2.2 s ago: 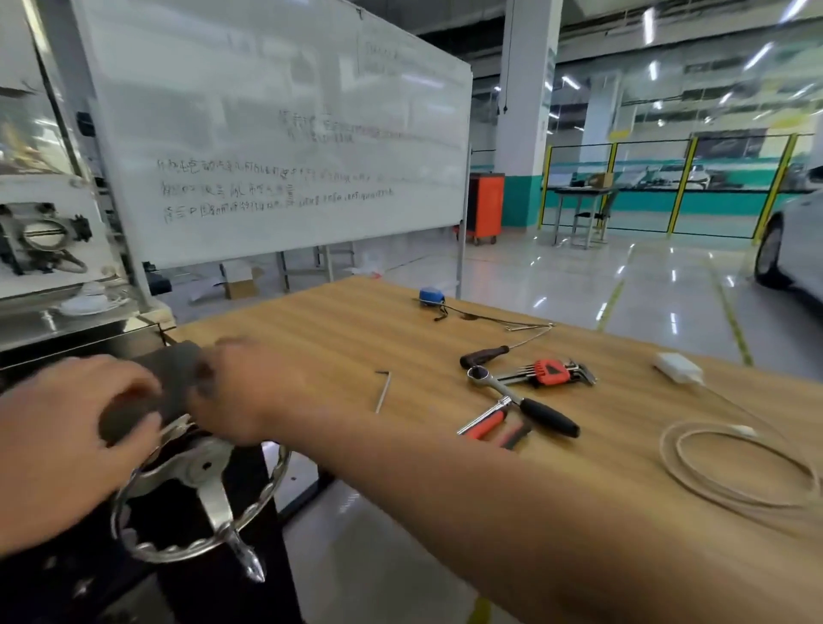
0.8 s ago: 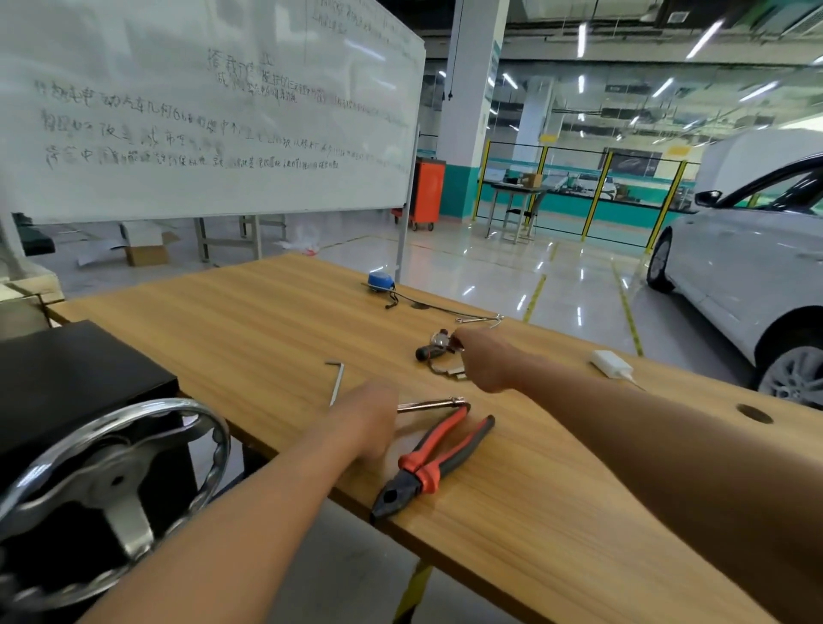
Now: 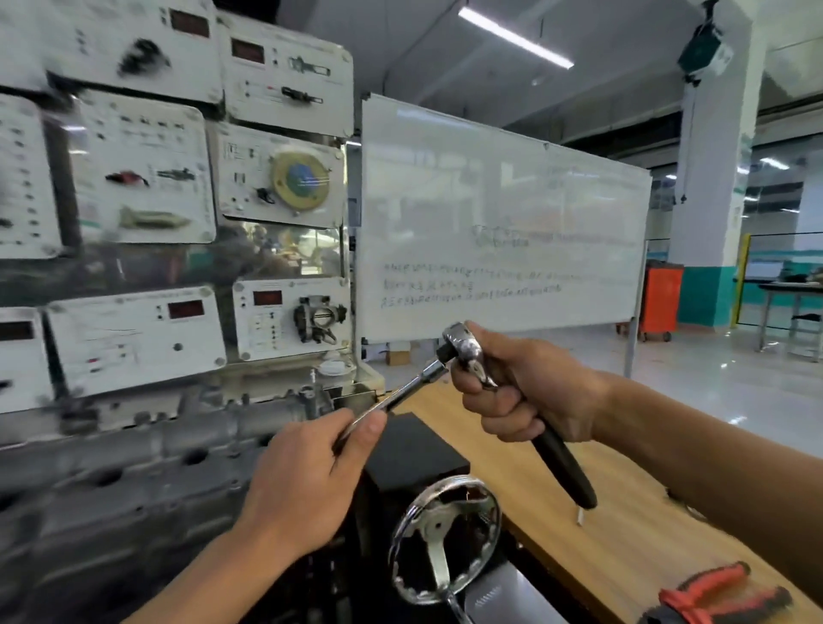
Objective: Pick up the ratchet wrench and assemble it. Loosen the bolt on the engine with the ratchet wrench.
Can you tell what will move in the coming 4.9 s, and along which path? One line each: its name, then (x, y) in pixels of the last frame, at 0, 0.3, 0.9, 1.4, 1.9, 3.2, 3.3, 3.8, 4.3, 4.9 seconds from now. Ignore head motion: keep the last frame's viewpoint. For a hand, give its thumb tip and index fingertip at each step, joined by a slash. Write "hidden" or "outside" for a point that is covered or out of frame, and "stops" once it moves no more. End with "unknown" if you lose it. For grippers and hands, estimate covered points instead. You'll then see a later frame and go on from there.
ratchet wrench with black handle: (521, 412) (342, 362) (51, 279) (68, 271) (163, 278) (79, 326) (81, 327) (75, 329) (49, 339) (103, 304)
chrome socket extension bar: (386, 405) (250, 381) outside outside outside outside outside outside outside outside
left hand: (379, 419)/(344, 469) (259, 405)/(216, 477) (45, 386)/(29, 491) outside (30, 314)/(31, 393) (25, 304)/(23, 345) (31, 305)/(29, 344) (23, 304)/(29, 346) (35, 301)/(46, 337) (58, 319)/(37, 366)
right hand: (463, 320)/(476, 384) (340, 287)/(359, 356) (103, 239)/(133, 330) (13, 240)/(79, 327) (73, 211)/(121, 293) (83, 341)/(127, 356) (81, 345)/(127, 357) (70, 343)/(115, 360) (16, 370)/(64, 370) (185, 299)/(177, 301)

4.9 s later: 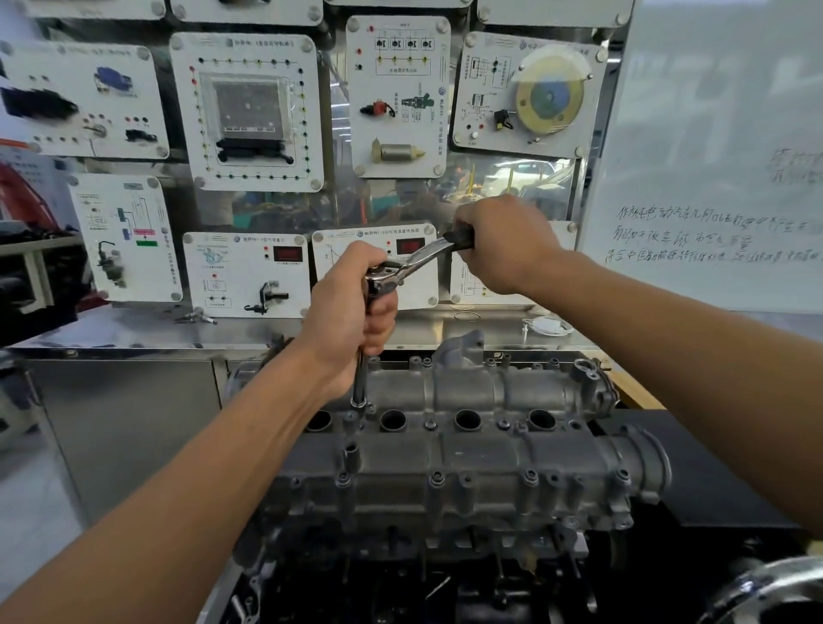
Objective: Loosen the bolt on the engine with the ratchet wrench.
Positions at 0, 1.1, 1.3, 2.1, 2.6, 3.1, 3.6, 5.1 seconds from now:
ratchet wrench with black handle: (444, 244) (540, 218) (546, 255) (543, 303) (517, 298) (517, 303) (516, 248) (556, 228)
chrome socket extension bar: (363, 352) (442, 332) (444, 347) (444, 358) (442, 364) (441, 368) (439, 358) (471, 335)
left hand: (384, 257)/(374, 309) (464, 211)/(453, 267) (465, 238)/(452, 289) (470, 244)/(475, 295) (455, 245)/(449, 281) (445, 249)/(451, 295) (468, 248)/(473, 290) (501, 225)/(490, 253)
right hand: (472, 241)/(463, 242) (528, 211)/(569, 228) (524, 257)/(577, 270) (508, 311)/(560, 334) (495, 314)/(525, 321) (498, 318)/(514, 321) (526, 261)/(495, 270) (539, 241)/(576, 255)

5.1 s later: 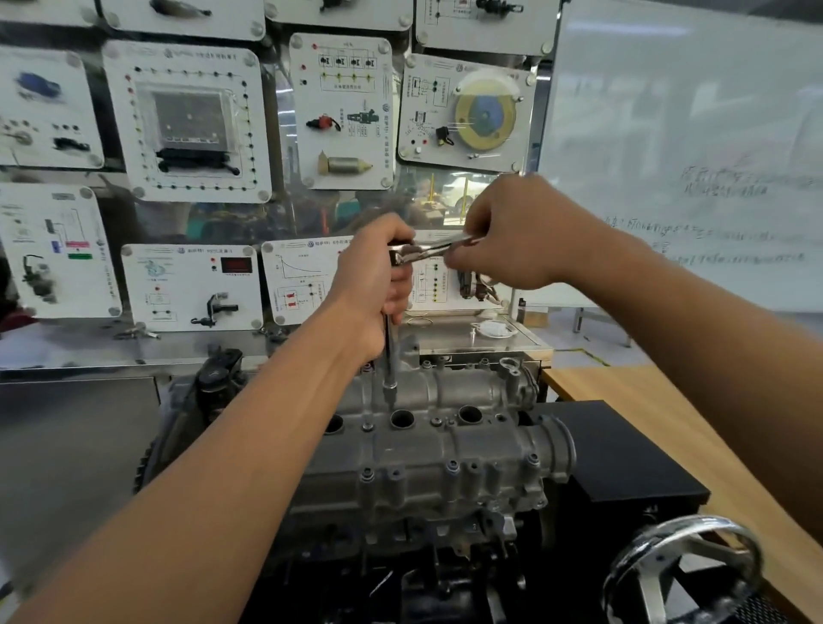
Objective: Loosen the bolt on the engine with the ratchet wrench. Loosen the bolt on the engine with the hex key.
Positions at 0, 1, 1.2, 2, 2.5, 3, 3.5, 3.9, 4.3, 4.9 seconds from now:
ratchet wrench with black handle: (460, 242) (503, 297) (522, 276) (506, 268) (492, 284) (525, 288) (673, 262) outside outside outside
chrome socket extension bar: (390, 340) (435, 353) (430, 355) (440, 360) (435, 356) (433, 357) (511, 342) outside outside outside
left hand: (415, 239)/(402, 265) (463, 259)/(454, 274) (448, 256)/(444, 281) (476, 263)/(466, 308) (460, 257)/(460, 298) (459, 258)/(465, 293) (596, 227)/(587, 283) outside outside outside
right hand: (449, 254)/(479, 265) (488, 319)/(555, 320) (529, 289)/(532, 303) (522, 272)/(512, 273) (496, 305)/(496, 303) (501, 308)/(502, 299) (638, 272)/(685, 296) outside outside outside

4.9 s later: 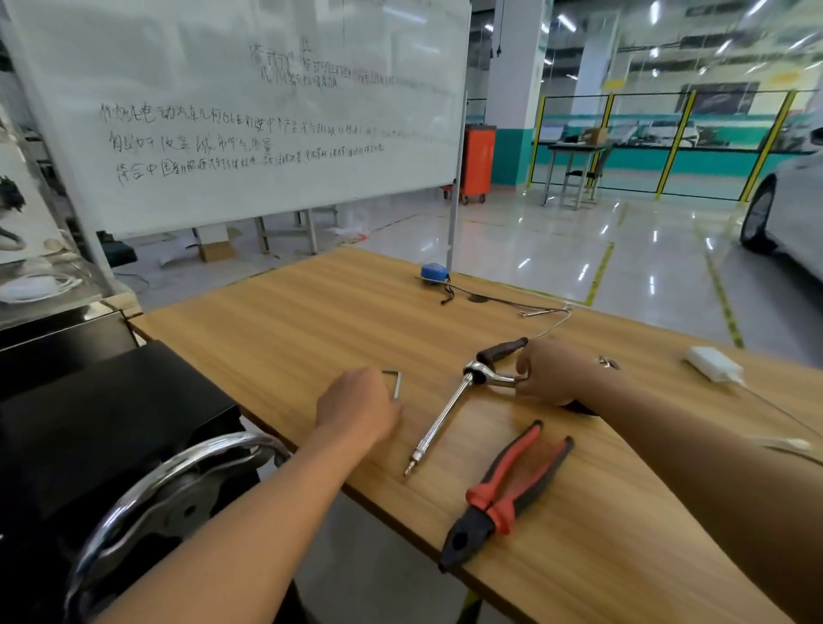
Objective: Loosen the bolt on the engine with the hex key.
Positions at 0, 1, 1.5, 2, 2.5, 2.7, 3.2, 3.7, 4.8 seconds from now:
silver L-shaped hex key: (396, 386) outside outside outside outside outside outside outside outside
left hand: (403, 396)/(378, 402) outside unknown
right hand: (514, 386)/(519, 383) outside outside outside outside outside outside outside outside

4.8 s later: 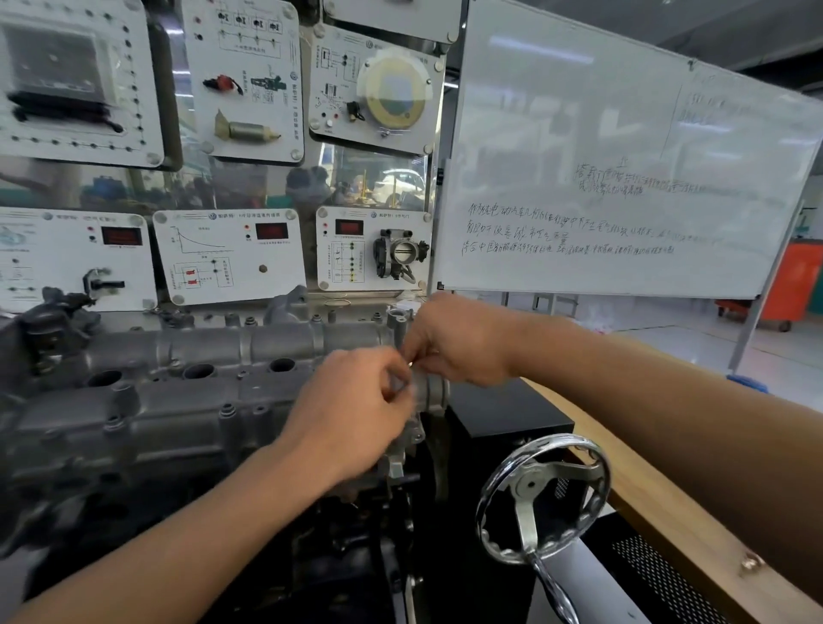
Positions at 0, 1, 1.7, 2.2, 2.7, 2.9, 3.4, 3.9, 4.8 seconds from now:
silver L-shaped hex key: (410, 365) (385, 385) (353, 394) (363, 379) (337, 360) (321, 361) (278, 342) (263, 384) (263, 404)
left hand: (412, 386)/(414, 388) (332, 382)/(349, 356) (327, 383)/(343, 370) (328, 384)/(340, 369) (331, 383)/(328, 369) (334, 381)/(331, 350) (256, 358)/(270, 329) (236, 389)/(253, 374) (229, 401)/(250, 382)
right hand: (418, 359)/(405, 372) (361, 383)/(371, 398) (357, 404)/(366, 422) (377, 382)/(375, 393) (342, 349)/(342, 353) (320, 341)/(328, 346) (295, 342)/(300, 342) (260, 392)/(279, 405) (264, 425)/(273, 435)

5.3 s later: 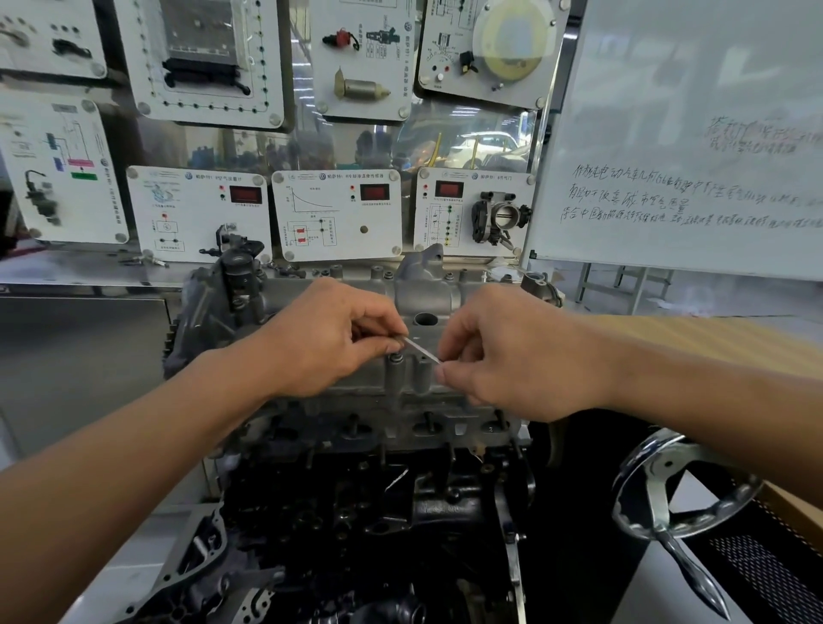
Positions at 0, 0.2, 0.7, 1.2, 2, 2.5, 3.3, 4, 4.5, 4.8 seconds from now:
silver L-shaped hex key: (426, 352) (428, 351) (434, 340) (436, 336) (442, 322) (377, 305) (385, 327) (379, 403) (389, 400) (435, 334)
left hand: (396, 349)/(408, 338) (399, 347)/(414, 334) (402, 346)/(416, 330) (401, 344)/(413, 327) (419, 326)/(414, 337) (401, 309)/(358, 329) (415, 340)/(392, 338) (410, 345)/(406, 369) (410, 325)/(392, 370) (424, 335)/(417, 331)
right hand: (431, 364)/(449, 388) (437, 361)/(449, 387) (451, 350)/(459, 365) (456, 346)/(488, 361) (454, 322)/(470, 328) (366, 287)/(360, 296) (376, 271)/(368, 267) (398, 355)/(387, 359) (378, 383)/(380, 379) (439, 353)/(439, 369)

